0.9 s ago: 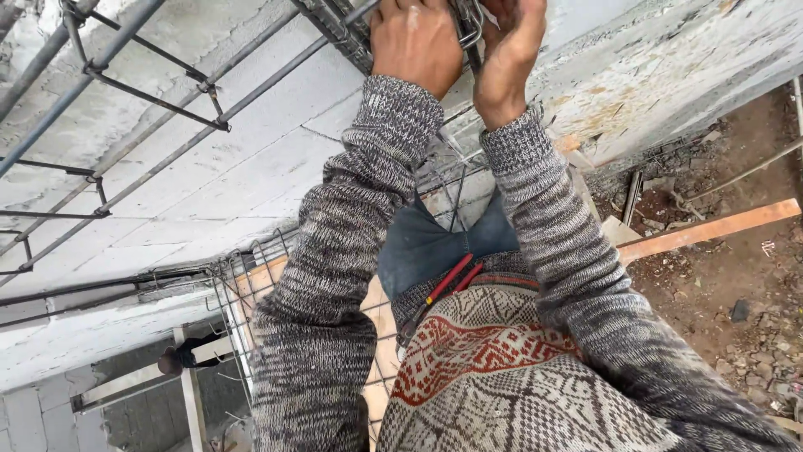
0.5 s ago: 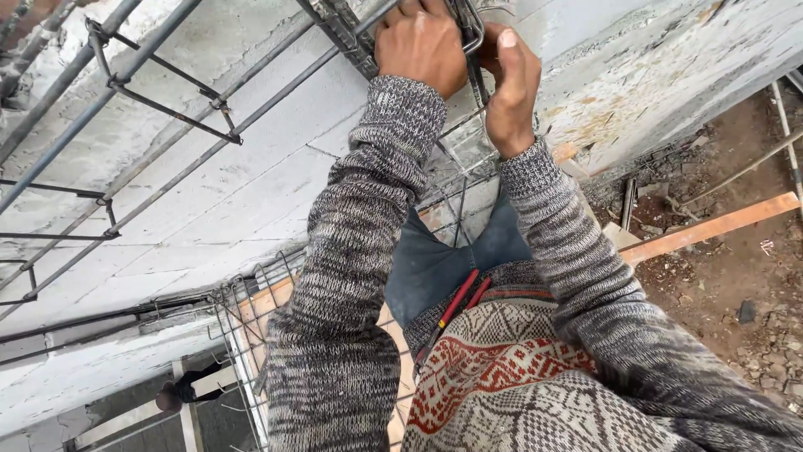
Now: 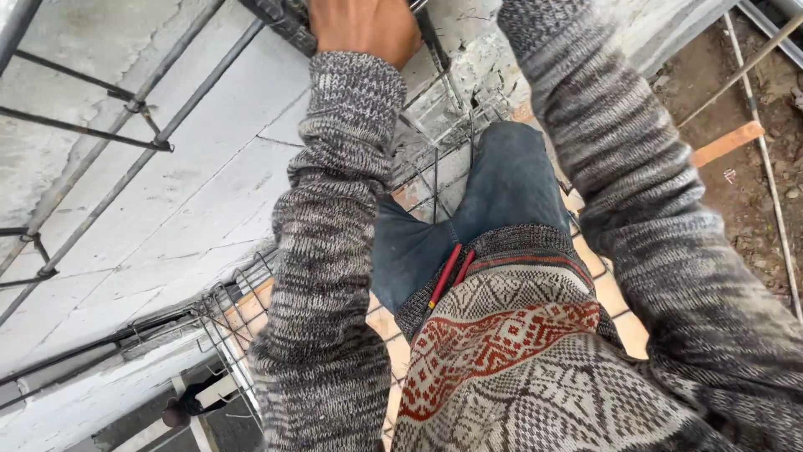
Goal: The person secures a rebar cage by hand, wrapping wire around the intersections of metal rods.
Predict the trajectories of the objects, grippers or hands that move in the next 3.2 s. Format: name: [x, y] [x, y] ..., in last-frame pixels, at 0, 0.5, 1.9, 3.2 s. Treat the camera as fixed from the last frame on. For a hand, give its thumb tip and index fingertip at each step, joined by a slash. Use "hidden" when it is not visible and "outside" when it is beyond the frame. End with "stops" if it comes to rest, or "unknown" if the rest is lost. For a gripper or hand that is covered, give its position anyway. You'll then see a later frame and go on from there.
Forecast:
left hand: [386, 6]/[381, 3] [394, 10]/outside [385, 14]/[353, 1] outside

